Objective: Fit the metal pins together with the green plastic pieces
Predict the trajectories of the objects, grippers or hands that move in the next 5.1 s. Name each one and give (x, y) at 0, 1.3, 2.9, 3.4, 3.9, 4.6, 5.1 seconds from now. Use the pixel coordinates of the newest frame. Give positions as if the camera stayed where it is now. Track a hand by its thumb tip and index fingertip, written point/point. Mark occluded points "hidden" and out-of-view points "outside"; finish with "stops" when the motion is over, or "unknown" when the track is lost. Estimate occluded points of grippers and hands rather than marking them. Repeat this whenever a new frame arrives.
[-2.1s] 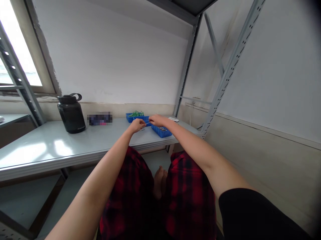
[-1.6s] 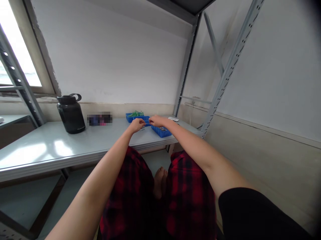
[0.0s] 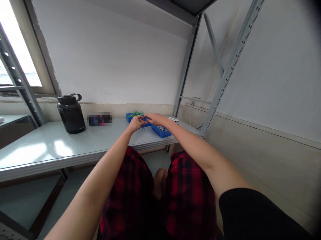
thin metal pin: (145, 119) (135, 120) hidden (135, 121) (135, 120) (148, 122) (146, 122)
left hand: (148, 123)/(146, 120) (139, 128)/(140, 129) (145, 135)/(143, 134) (142, 130)/(142, 132) (144, 127)/(144, 129) (147, 122)/(148, 125) (146, 122)/(146, 125)
right hand: (148, 121)/(145, 121) (165, 126)/(164, 127) (164, 129)/(164, 129) unknown

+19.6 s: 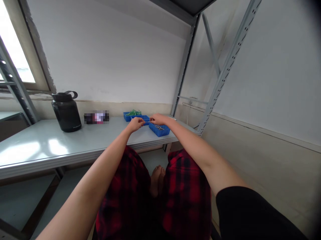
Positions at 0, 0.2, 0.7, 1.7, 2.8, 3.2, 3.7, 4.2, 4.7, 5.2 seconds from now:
thin metal pin: (147, 121) (147, 121) (147, 122) (147, 122) (147, 122) (145, 121) (145, 121) (135, 118) (136, 119) (138, 119)
small metal piece: (150, 121) (151, 121) (151, 121) (151, 121) (151, 121) (152, 120) (160, 121) hidden hidden hidden
left hand: (146, 123)/(144, 125) (146, 123)/(144, 125) (146, 123)/(145, 125) (145, 123)/(145, 125) (145, 123)/(144, 125) (145, 123)/(145, 126) (145, 123)/(145, 125) (134, 119)/(135, 120) (135, 119)/(137, 120) (138, 120)/(139, 122)
right hand: (151, 123)/(152, 124) (151, 123)/(152, 124) (152, 122)/(151, 124) (151, 123)/(152, 124) (152, 123)/(152, 124) (155, 121)/(155, 122) (161, 123)/(162, 124) (141, 127)/(139, 127) (140, 128)/(139, 130) (143, 117)/(141, 116)

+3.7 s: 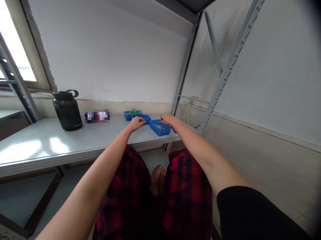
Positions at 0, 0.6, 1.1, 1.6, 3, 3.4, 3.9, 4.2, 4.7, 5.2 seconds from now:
thin metal pin: (145, 121) (135, 117) (136, 118) (139, 118) (144, 120) stops
left hand: (146, 122)/(146, 124) (135, 119)/(136, 119) (136, 119)/(137, 119) (139, 119)/(140, 121) (142, 120)/(142, 123) (144, 122)/(143, 125) (144, 122)/(143, 125) (144, 122)/(142, 125) (143, 122)/(142, 125) (144, 120)/(144, 121)
right hand: (162, 123)/(162, 123) (142, 126)/(140, 126) (140, 127)/(140, 129) (144, 116)/(142, 115) (148, 122)/(148, 124) (151, 125)/(150, 127) stops

